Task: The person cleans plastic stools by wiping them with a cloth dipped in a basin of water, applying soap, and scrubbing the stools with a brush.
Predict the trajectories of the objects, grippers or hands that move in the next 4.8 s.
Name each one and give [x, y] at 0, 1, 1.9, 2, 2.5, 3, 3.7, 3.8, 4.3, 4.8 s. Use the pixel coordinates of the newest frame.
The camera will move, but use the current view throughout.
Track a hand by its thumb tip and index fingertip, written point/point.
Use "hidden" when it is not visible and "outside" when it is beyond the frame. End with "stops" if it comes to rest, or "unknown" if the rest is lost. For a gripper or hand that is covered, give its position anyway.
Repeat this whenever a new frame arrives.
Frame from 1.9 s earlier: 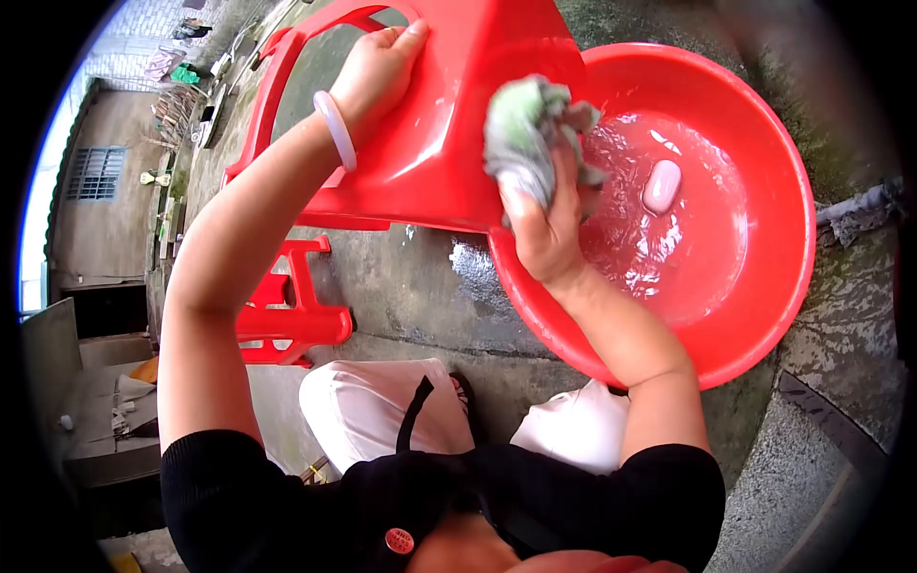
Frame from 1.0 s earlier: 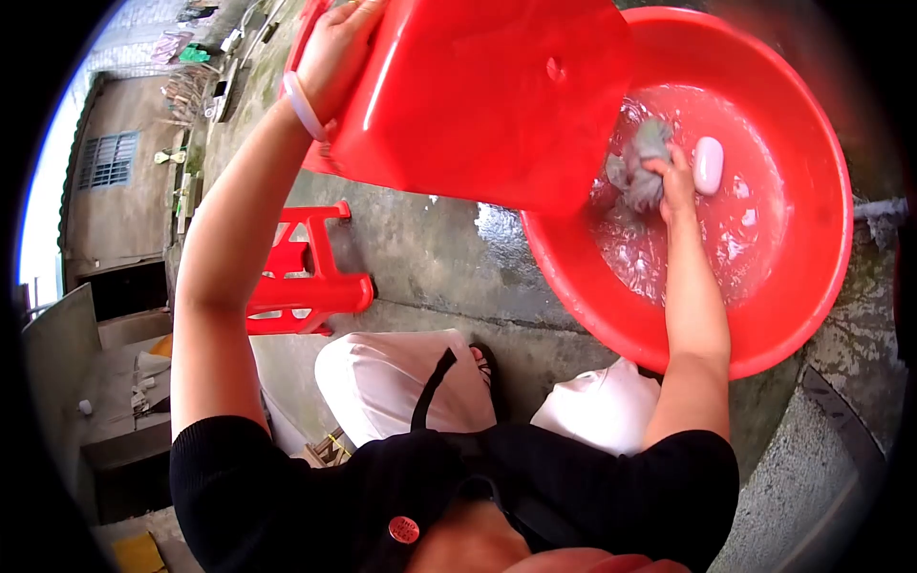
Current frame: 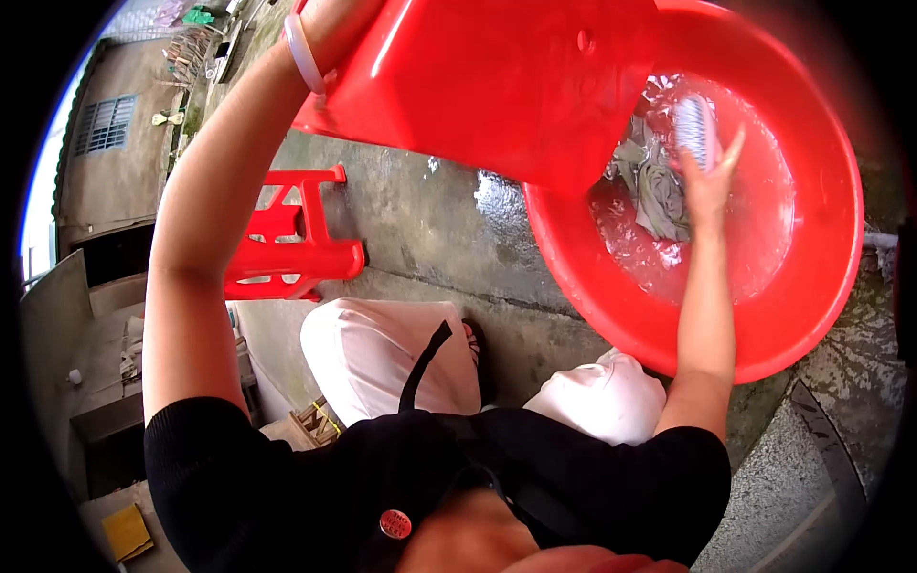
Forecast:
red plastic stool: [458, 72] [446, 95] [429, 53] [422, 44] [428, 33] [441, 45] [455, 58] [460, 56] [452, 82] [438, 74]
pale pink scrub brush: [695, 133] [561, 166] [569, 66] [519, 69] outside [632, 71] [629, 118] [612, 115] [713, 190] [563, 152]
right hand: [684, 148]/[723, 123] [542, 184]/[550, 140] [544, 101]/[568, 41] [506, 95]/[526, 23] outside [620, 59]/[651, 34] [607, 115]/[638, 92] [590, 121]/[625, 89] [692, 175]/[715, 164] [554, 165]/[575, 125]

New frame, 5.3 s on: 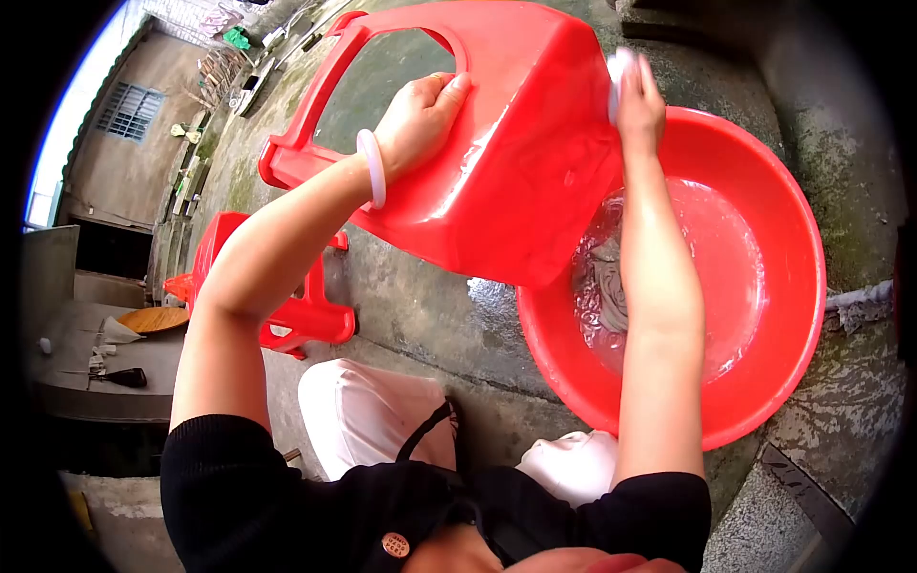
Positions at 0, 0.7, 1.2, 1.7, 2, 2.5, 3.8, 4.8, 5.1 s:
red plastic stool: [466, 136] [488, 130] [511, 150] [521, 151] [522, 151] [519, 159] [502, 135] [468, 116] [458, 125]
pale pink scrub brush: [620, 86] [655, 72] [692, 121] [690, 305] [715, 210] [708, 181] [700, 245] [724, 288] [669, 337]
left hand: [469, 79]/[469, 103] [482, 113]/[475, 125] [497, 138]/[486, 148] [494, 151]/[487, 158] [507, 152]/[497, 156] [528, 140]/[510, 145] [510, 136]/[498, 140] [466, 185]/[443, 172] [500, 149]/[479, 142]
right hand: [624, 75]/[634, 67] [658, 51]/[665, 32] [707, 110]/[720, 78] [681, 296]/[704, 293] [691, 211]/[752, 177] [684, 174]/[742, 139] [703, 239]/[718, 218] [723, 265]/[740, 265] [665, 346]/[681, 326]

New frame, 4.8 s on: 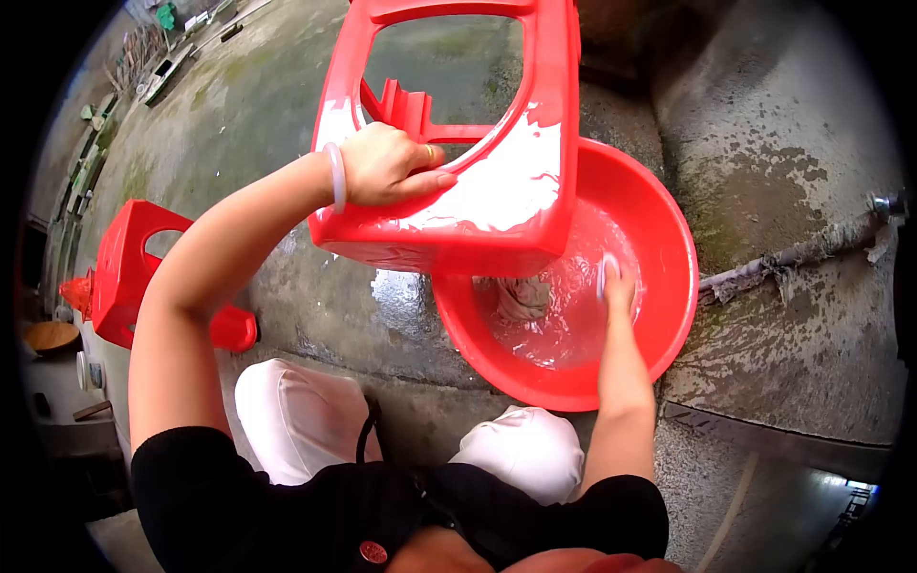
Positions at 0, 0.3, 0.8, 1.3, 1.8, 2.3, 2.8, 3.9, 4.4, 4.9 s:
red plastic stool: [451, 129] [445, 134] [462, 183] [553, 201] [622, 193] [635, 201] [599, 206] [552, 164] [541, 176] [536, 189]
pale pink scrub brush: [608, 278] [560, 323] [565, 351] [593, 366] [686, 265] [684, 274] [686, 174] [675, 119] [650, 128] [641, 244]
left hand: [443, 180]/[419, 168] [479, 156]/[453, 150] [376, 131]/[367, 117] [609, 205]/[595, 156] [663, 183]/[658, 159] [687, 154]/[702, 146] [638, 40]/[626, 13] outside outside outside
right hand: [607, 259]/[621, 259] [558, 331]/[570, 314] [556, 346]/[576, 323] [608, 343]/[610, 341] [671, 278]/[706, 225] [667, 276]/[699, 250] [673, 183]/[701, 158] [684, 111]/[693, 95] [637, 139]/[664, 106] [649, 263]/[677, 235]

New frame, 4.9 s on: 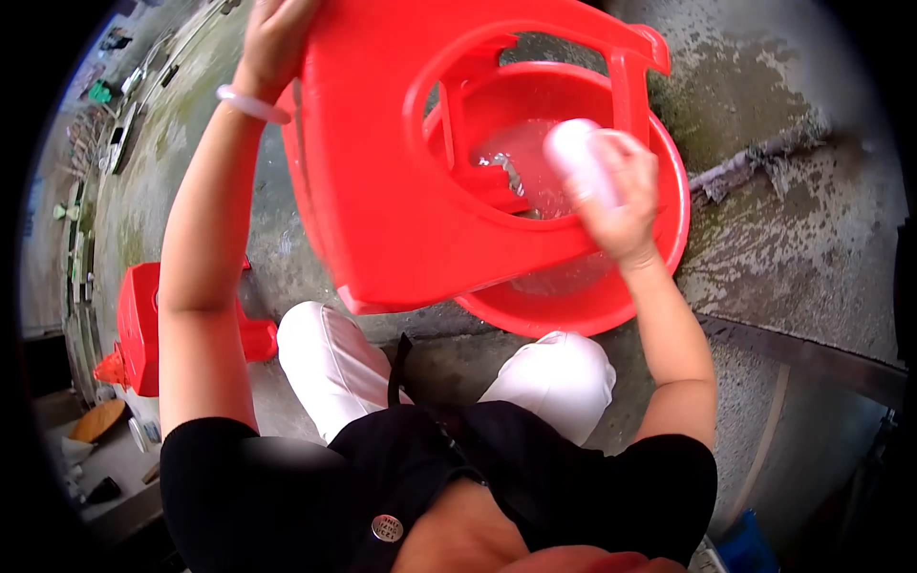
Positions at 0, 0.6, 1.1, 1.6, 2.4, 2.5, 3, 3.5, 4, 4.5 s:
red plastic stool: [444, 143] [477, 146] [514, 140] [503, 153] [505, 148] [513, 153] [478, 146] [497, 146] [525, 133] [498, 147]
pale pink scrub brush: [582, 163] [607, 229] [616, 256] [535, 258] [652, 181] [652, 203] [653, 212] [666, 209] [658, 194] [634, 50]
right hand: [596, 181]/[620, 144] [572, 236]/[582, 220] [627, 248]/[643, 234] [536, 260]/[542, 240] [648, 182]/[663, 157] [647, 199]/[660, 174] [640, 211]/[659, 188] [678, 187]/[686, 184] [672, 172]/[681, 157] [640, 33]/[637, 28]

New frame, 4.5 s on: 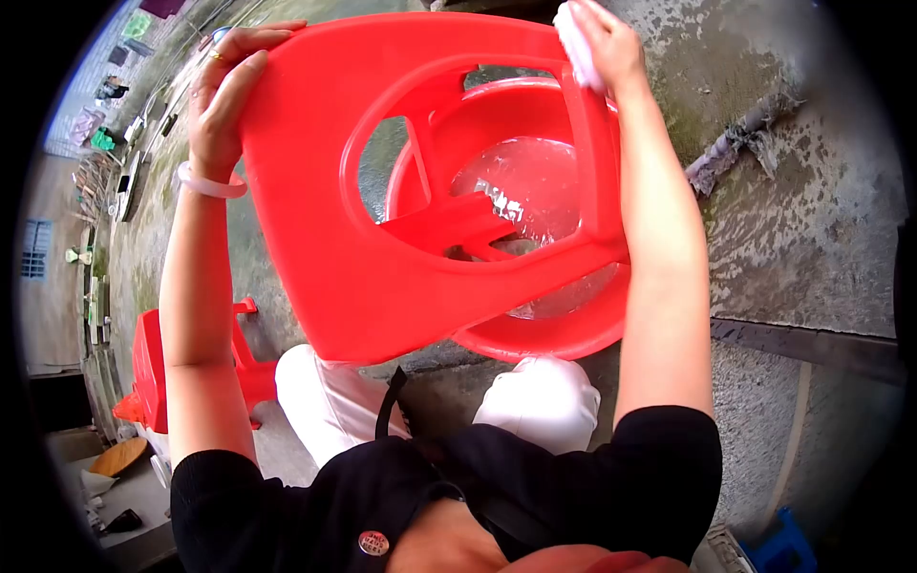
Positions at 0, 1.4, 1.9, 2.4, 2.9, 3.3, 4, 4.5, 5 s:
red plastic stool: [423, 179] [366, 203] [382, 201] [426, 223] [449, 172] [461, 189] [484, 157] [477, 147] [456, 147]
pale pink scrub brush: [577, 46] [598, 79] [615, 135] [650, 215] [589, 257] [613, 263] [595, 272] [636, 122] [642, 123]
left hand: [257, 59]/[288, 38] [215, 114]/[223, 96] [213, 162]/[233, 166] [276, 246]/[306, 231] [223, 107]/[233, 77] [340, 128]/[311, 46] [376, 142]/[358, 44] [437, 88]/outside [420, 95]/outside
right hand: [578, 26]/[577, 22] [585, 37]/[589, 50] [642, 93]/[621, 89] [693, 190]/[666, 168] [639, 246]/[618, 223] [629, 233]/[607, 236] [594, 247]/[609, 245] [664, 104]/[655, 81] [629, 120]/[639, 85]

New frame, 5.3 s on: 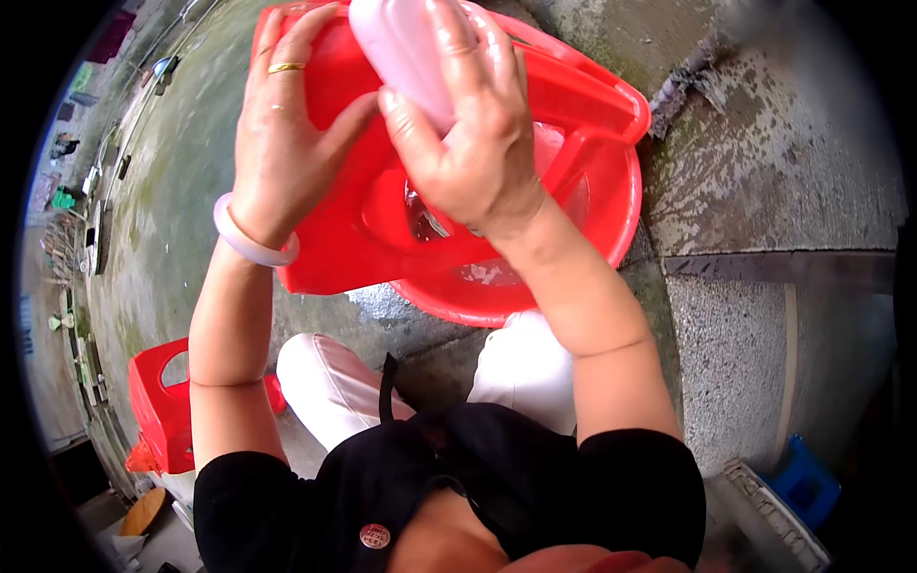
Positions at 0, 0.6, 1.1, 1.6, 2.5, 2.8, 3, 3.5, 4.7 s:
red plastic stool: [437, 143] [414, 150] [361, 166] [357, 201] [309, 181] [307, 182] [295, 190] [376, 230] [361, 160]
pale pink scrub brush: [405, 60] [576, 85] [597, 185] [550, 139] [488, 50] [346, 74] [419, 47] [666, 195] [646, 232]
left hand: [365, 92]/[334, 8] [321, 145]/[280, 71] [349, 261]/[307, 170] [382, 318]/[353, 244] [361, 311]/[340, 245] [359, 315]/[336, 249] [349, 314]/[325, 253] [338, 260]/[298, 197] [437, 229]/[322, 79]
right hand: [430, 82]/[467, 7] [575, 102]/[590, 65] [592, 199]/[597, 160] [556, 154]/[551, 119] [476, 41]/[493, 24] [352, 81]/[354, 28] [405, 53]/[411, 19] [668, 182]/[671, 181] [632, 246]/[659, 201]

